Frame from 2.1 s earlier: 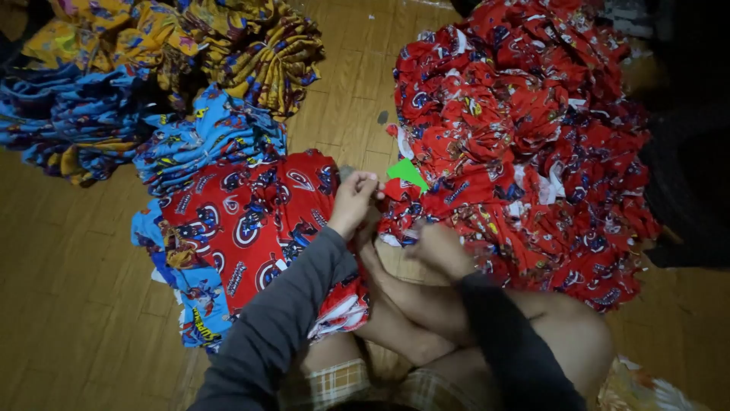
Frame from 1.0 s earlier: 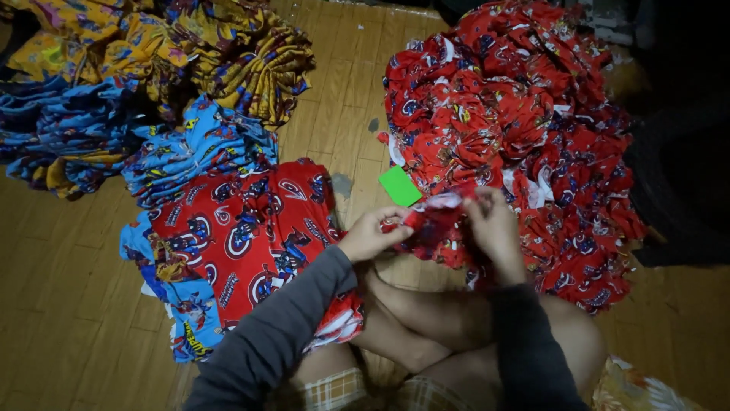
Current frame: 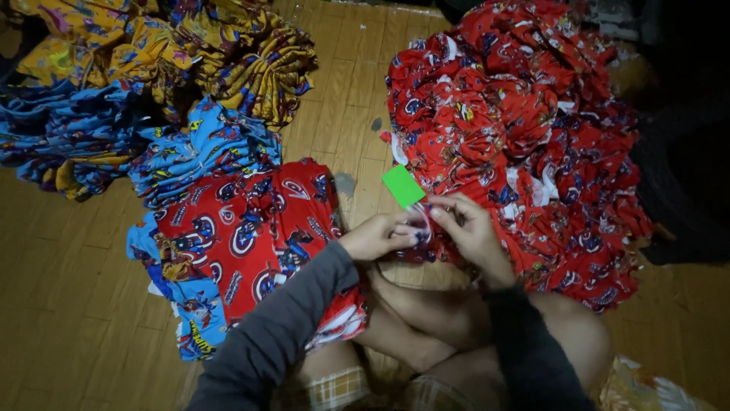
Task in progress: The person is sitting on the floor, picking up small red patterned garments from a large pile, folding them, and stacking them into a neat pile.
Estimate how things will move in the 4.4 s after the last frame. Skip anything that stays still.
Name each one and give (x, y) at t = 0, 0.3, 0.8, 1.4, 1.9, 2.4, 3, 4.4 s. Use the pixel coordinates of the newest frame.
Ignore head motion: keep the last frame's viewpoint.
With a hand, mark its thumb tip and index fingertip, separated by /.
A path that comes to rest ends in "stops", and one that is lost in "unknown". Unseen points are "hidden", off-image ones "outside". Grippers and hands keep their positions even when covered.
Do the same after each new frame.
red Captain America shorts: (431, 237) (451, 242) (462, 211) (470, 199) (448, 243) (377, 101) (285, 276) (285, 264)
left hand: (413, 242)/(423, 212) (452, 218)/(455, 210) (336, 229)/(371, 207) (417, 176)/(411, 135) (402, 161)/(399, 152) unknown
right hand: (432, 214)/(428, 200) (474, 237)/(472, 221) (563, 249)/(598, 217) (599, 213)/(600, 173) (591, 178)/(601, 166) (426, 140)/(423, 129) (358, 334)/(352, 333) (327, 363)/(338, 353)

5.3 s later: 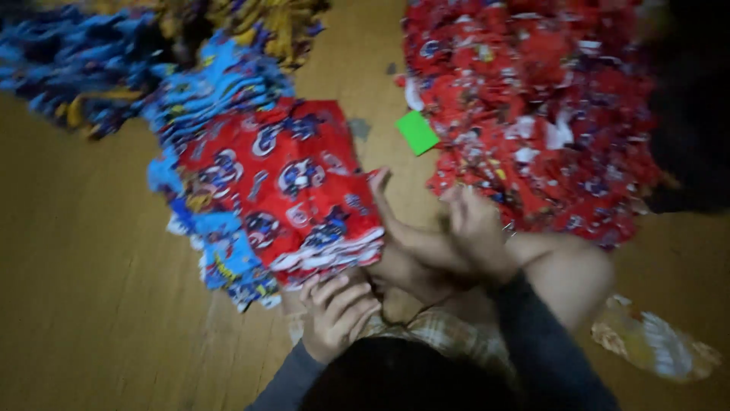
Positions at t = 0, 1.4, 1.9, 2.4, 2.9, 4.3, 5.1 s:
red Captain America shorts: hidden (481, 239) (510, 203) (481, 202) (465, 209) (518, 174) (424, 18)
left hand: (376, 305)/(375, 298) (518, 212)/(506, 192) (451, 175)/(439, 160) (477, 192)/(475, 188) (410, 155)/(425, 187) (433, 151)/(398, 131) (255, 5)/outside
right hand: (454, 202)/(452, 201) (559, 156)/(536, 147) (621, 160)/(583, 162) (544, 155)/(520, 135) (540, 169)/(536, 179) (641, 179)/(646, 160) outside

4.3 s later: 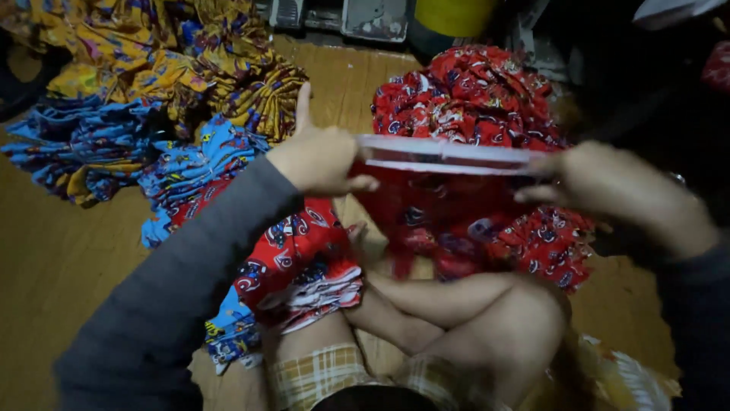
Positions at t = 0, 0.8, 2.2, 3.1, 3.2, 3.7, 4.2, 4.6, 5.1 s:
red Captain America shorts: (445, 205) (366, 87) (293, 242) (278, 237) stops
red cartoon-print shorts: hidden hidden (482, 206) (434, 231) (429, 236) (411, 238) (409, 235) (405, 236) (404, 240)
small metal thread snips: hidden hidden hidden (464, 189) (460, 190) (431, 197) hidden hidden hidden
left hand: (371, 189)/(343, 175) (223, 84)/(214, 66) (344, 334)/(345, 298) (419, 218)/(419, 196) (405, 211)/(408, 197) (403, 219)/(404, 210) (396, 205)/(398, 198) (397, 206)/(397, 197) (398, 220)/(400, 212)
right hand: (532, 201)/(534, 187) (428, 55)/(432, 26) (482, 182)/(481, 198) (440, 198)/(438, 193) (429, 201)/(431, 196) (411, 215)/(415, 209) (425, 196)/(410, 203) (414, 201)/(409, 216) (407, 215)/(404, 219)

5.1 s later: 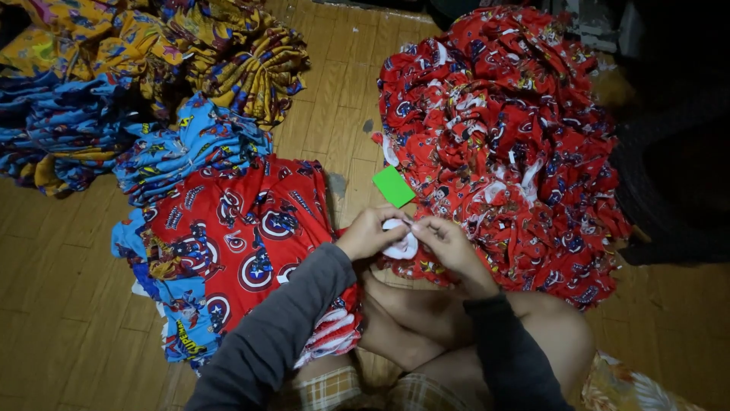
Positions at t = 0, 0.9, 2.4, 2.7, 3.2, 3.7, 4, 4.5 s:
red cartoon-print shorts: (411, 251) (411, 250) (530, 281) (470, 351) (445, 338) stops
red Captain America shorts: hidden hidden hidden hidden (535, 190) (532, 204) (503, 269) (499, 308)
left hand: (405, 235)/(408, 226) (407, 229)/(410, 211) (531, 360)/(571, 305) (431, 342)/(445, 317) (397, 244)/(396, 232) (450, 233)/(464, 191) (486, 255)/(505, 212) (479, 288)/(480, 280)
right hand: (416, 230)/(412, 233) (407, 241)/(413, 234) (643, 343)/(663, 351) (612, 284)/(591, 275) (519, 190)/(520, 188) (495, 250)/(470, 231) (522, 273)/(510, 241) (565, 271)/(523, 233)

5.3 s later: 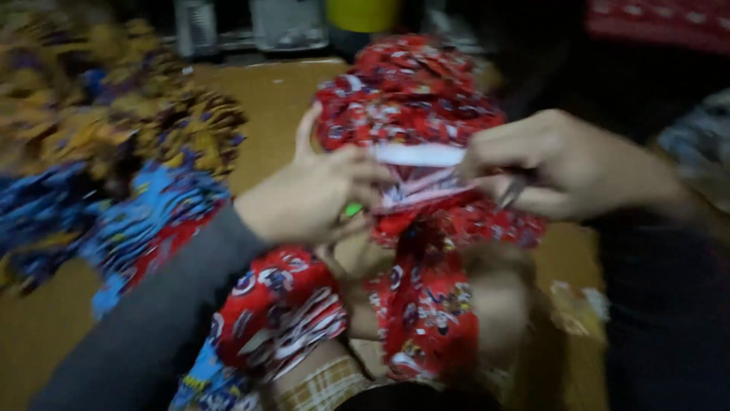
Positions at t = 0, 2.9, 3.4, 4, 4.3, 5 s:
red Captain America shorts: (433, 211) (244, 248) (256, 278) (289, 279) (286, 267) (287, 282)
small metal thread snips: (512, 191) hidden (364, 226) (361, 226) (361, 224) hidden
left hand: (366, 223)/(376, 218) (177, 356)/(185, 354) (230, 199)/(229, 203) (253, 175)/(250, 179) (253, 148)/(256, 157) (310, 176)/(312, 179)
right hand: (491, 189)/(474, 189) (317, 305)/(298, 297) (358, 245)/(363, 226) (360, 233)/(358, 227) (359, 228)/(358, 227) (315, 203)/(319, 203)

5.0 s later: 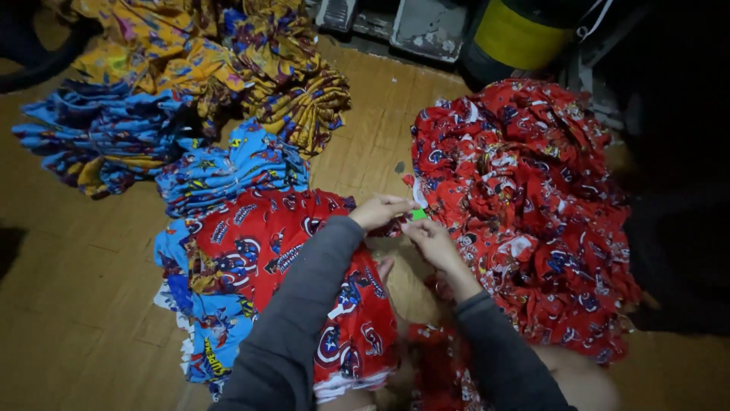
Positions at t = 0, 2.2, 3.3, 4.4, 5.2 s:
red Captain America shorts: (348, 297) (302, 273) (302, 273) (302, 273) hidden
red Captain America shorts: hidden (607, 174) (387, 377) (349, 367) (334, 348)
left hand: (418, 206)/(415, 207) (402, 193)/(399, 173) outside/(293, 397) (366, 257)/(366, 251) (383, 357)/(390, 336)
right hand: (406, 230)/(408, 230) (684, 133)/(671, 127) (512, 404)/(488, 393) (422, 308)/(414, 303) (465, 284)/(452, 295)

